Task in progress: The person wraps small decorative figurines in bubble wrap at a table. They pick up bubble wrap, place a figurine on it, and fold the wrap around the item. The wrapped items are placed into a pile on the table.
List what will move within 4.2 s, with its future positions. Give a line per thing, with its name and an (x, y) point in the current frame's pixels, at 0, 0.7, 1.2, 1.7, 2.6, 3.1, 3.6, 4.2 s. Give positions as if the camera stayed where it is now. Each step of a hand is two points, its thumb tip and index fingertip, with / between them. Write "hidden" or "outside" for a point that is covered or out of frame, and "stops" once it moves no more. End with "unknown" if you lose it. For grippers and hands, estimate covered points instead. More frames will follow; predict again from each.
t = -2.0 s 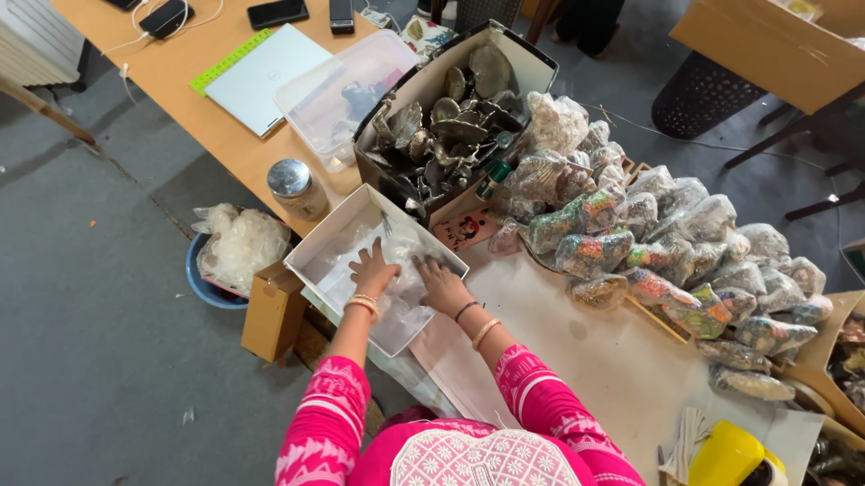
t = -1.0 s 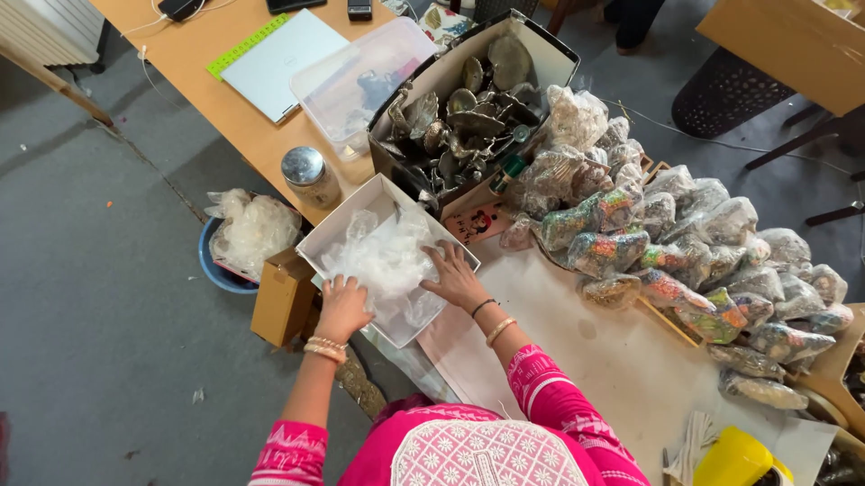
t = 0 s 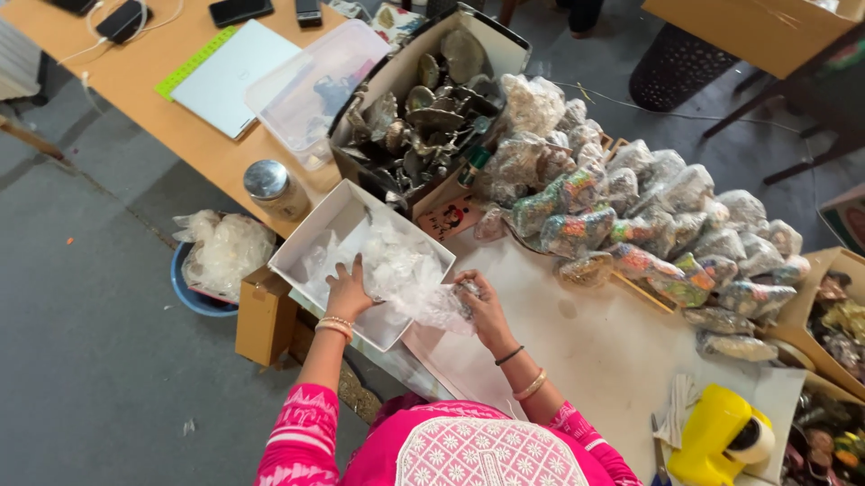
clear bubble wrap sheet: (432, 302) (526, 312) (550, 347) (566, 357) (595, 381) (579, 382) (578, 378) (571, 388)
left hand: (382, 301)/(356, 253) (399, 273)/(393, 245) (398, 294)/(399, 255) (542, 337)/(531, 316) (568, 382)/(581, 343) (566, 333)/(564, 340) (558, 322)/(556, 330) (586, 358)/(579, 354)
right hand: (458, 292)/(457, 282) (552, 336)/(560, 318) (579, 369)/(587, 352) (595, 379)/(605, 370) (618, 391)/(628, 382) (607, 401)/(614, 392) (618, 403)/(619, 388) (591, 376)/(594, 373)

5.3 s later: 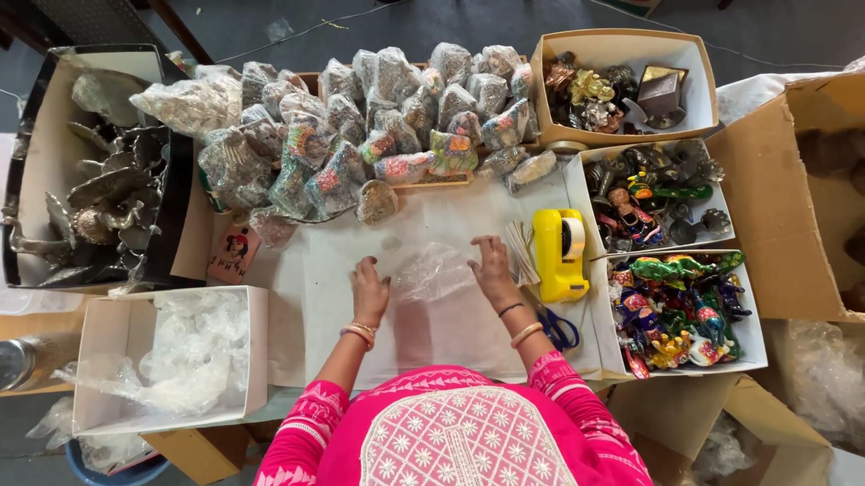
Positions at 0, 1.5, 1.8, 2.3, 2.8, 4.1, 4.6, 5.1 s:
clear bubble wrap sheet: (431, 273) (428, 281) (431, 281) (431, 276) (435, 274) (428, 263) (429, 253) (442, 250)
left hand: (391, 274)/(380, 263) (430, 309)/(458, 302) (433, 309)/(459, 302) (439, 307)/(466, 296) (432, 305)/(460, 295) (312, 315)/(305, 300) (155, 311)/(154, 306) (183, 297)/(176, 306)
right hand: (467, 265)/(470, 244) (464, 273)/(471, 266) (466, 264)/(470, 257) (474, 278)/(472, 259) (488, 242)/(484, 233) (449, 291)/(443, 262) (453, 277)/(447, 251) (460, 276)/(455, 251)

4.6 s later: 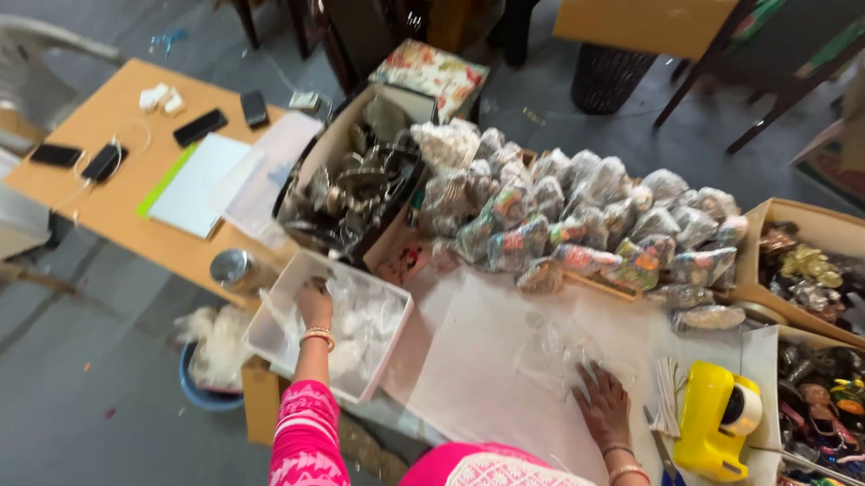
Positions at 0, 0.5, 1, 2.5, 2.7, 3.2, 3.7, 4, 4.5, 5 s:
clear bubble wrap sheet: (561, 354) (573, 358) (570, 353) (556, 362) (551, 358) (588, 383) (571, 359) (571, 361) (564, 361) (561, 363)
blue-handled steel scissors: (668, 467) (668, 467) (668, 467) (668, 467) (668, 467) (668, 467) (658, 482) (651, 484) outside outside
left hand: (320, 282)/(321, 277) (338, 280)/(329, 284) (326, 262)/(322, 261) (351, 340)/(342, 316) (412, 336)/(414, 325) (570, 406)/(570, 398) (579, 422)/(596, 385) (563, 420)/(587, 388) (559, 425)/(582, 381) (557, 427)/(581, 382)
right hand: (574, 389)/(579, 362) (579, 392)/(585, 365) (581, 389)/(587, 364) (565, 394)/(574, 370) (563, 397)/(575, 371) (588, 453)/(593, 437) outside/(661, 479) (639, 485)/(644, 475) (600, 423)/(603, 419) (583, 378)/(591, 373)

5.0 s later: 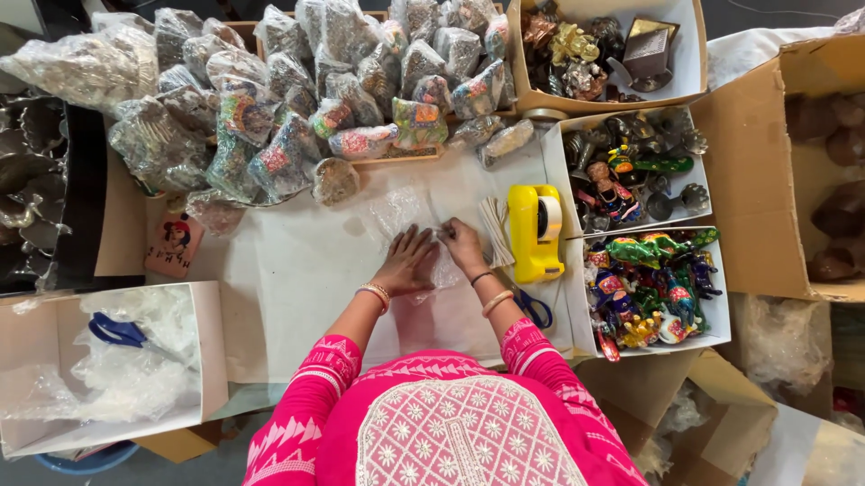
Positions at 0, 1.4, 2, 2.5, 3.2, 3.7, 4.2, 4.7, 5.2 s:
green painted figurine: (635, 250) (635, 250) (635, 250) (635, 250) (635, 250) (635, 250) (635, 250) (647, 238) (657, 247)
left hand: (432, 291)/(435, 241) (434, 289)/(438, 238) (426, 297)/(422, 238) (426, 297)/(422, 237) (409, 259)/(407, 232) (413, 261)/(391, 217) (408, 261)/(400, 233) (404, 259)/(396, 233) (398, 253)/(397, 234)
right hand: (438, 233)/(443, 225) (454, 248)/(457, 239) (455, 263)/(445, 243) (453, 274)/(452, 249) (457, 263)/(456, 251) (487, 272)/(488, 251) (652, 298)/(659, 291) (634, 253)/(646, 222) (656, 253)/(667, 244)

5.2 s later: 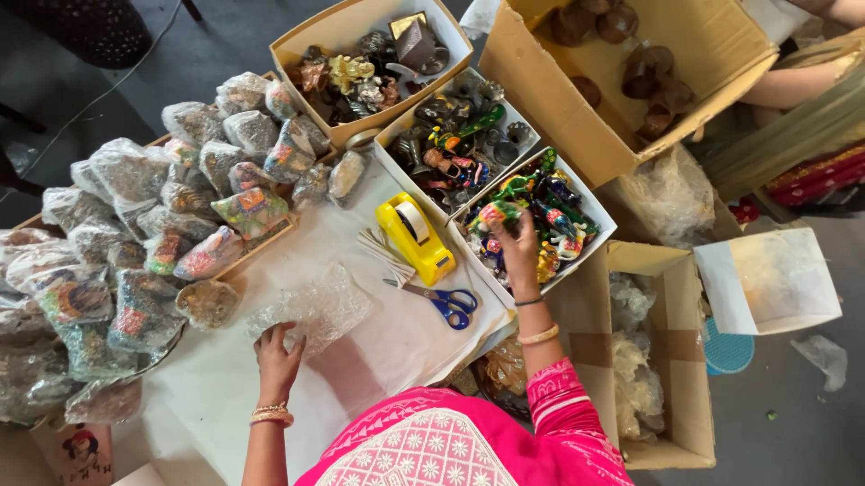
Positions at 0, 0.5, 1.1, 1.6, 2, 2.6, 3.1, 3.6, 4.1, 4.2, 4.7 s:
teal painted elephant figurine: (557, 220) (557, 220) (581, 215) (354, 338) (318, 370) (323, 361) (307, 364) (306, 335) (305, 331) (305, 331) (287, 336)
bundle of white paper strips: (385, 255) (385, 255) (385, 255) (385, 255) (384, 250) (340, 337) (333, 356) (394, 277) stops
green painted figurine: (501, 212) (510, 233) (519, 244) stops
left hand: (304, 340)/(293, 323) (313, 349)/(303, 323) (304, 345)/(299, 327) (336, 347)/(332, 321) (302, 362)/(308, 354) (290, 347)/(307, 349) (274, 360)/(291, 359) (273, 330)/(289, 331) (307, 337)/(273, 324) (308, 338)/(277, 323) (308, 338)/(281, 325)
right hand: (496, 220)/(505, 206) (513, 238)/(521, 214) (573, 213)/(582, 204) (378, 313)/(369, 309) (378, 272)/(366, 259) (321, 333)/(323, 340) (346, 377)/(327, 376) (372, 304)/(361, 292) (341, 315)/(339, 287) (343, 312)/(347, 278) (304, 334)/(292, 316)

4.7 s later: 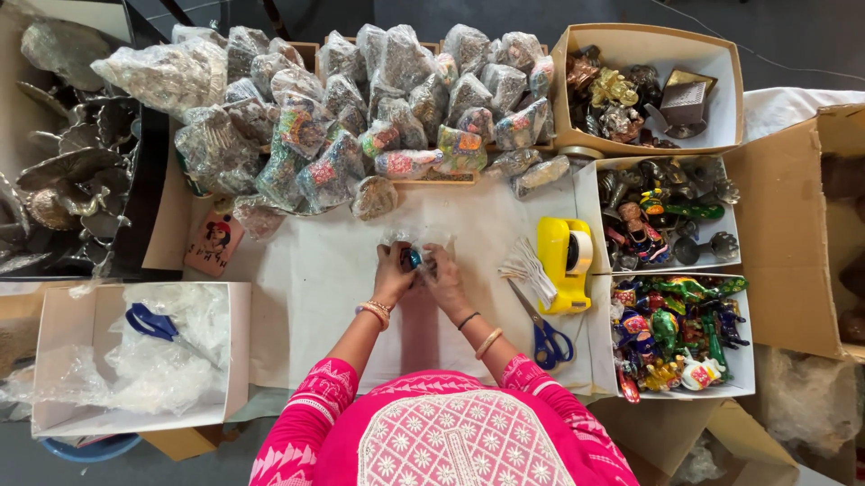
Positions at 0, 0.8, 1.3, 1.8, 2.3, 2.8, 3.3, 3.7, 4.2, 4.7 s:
left hand: (419, 270)/(406, 244) (427, 272)/(406, 242) (425, 277)/(405, 244) (393, 236)/(389, 231) (408, 261)/(409, 258) (401, 256)/(404, 239) (404, 258)/(406, 247) (405, 259)/(403, 245) (400, 266)/(391, 243) (404, 263)/(401, 259)
right hand: (425, 265)/(427, 245) (431, 269)/(430, 245) (429, 264)/(421, 252) (430, 259)/(420, 250) (428, 257)/(428, 225) (425, 258)/(416, 241) (428, 271)/(415, 256) (428, 277)/(414, 257) (418, 278)/(404, 254) (423, 280)/(418, 267)

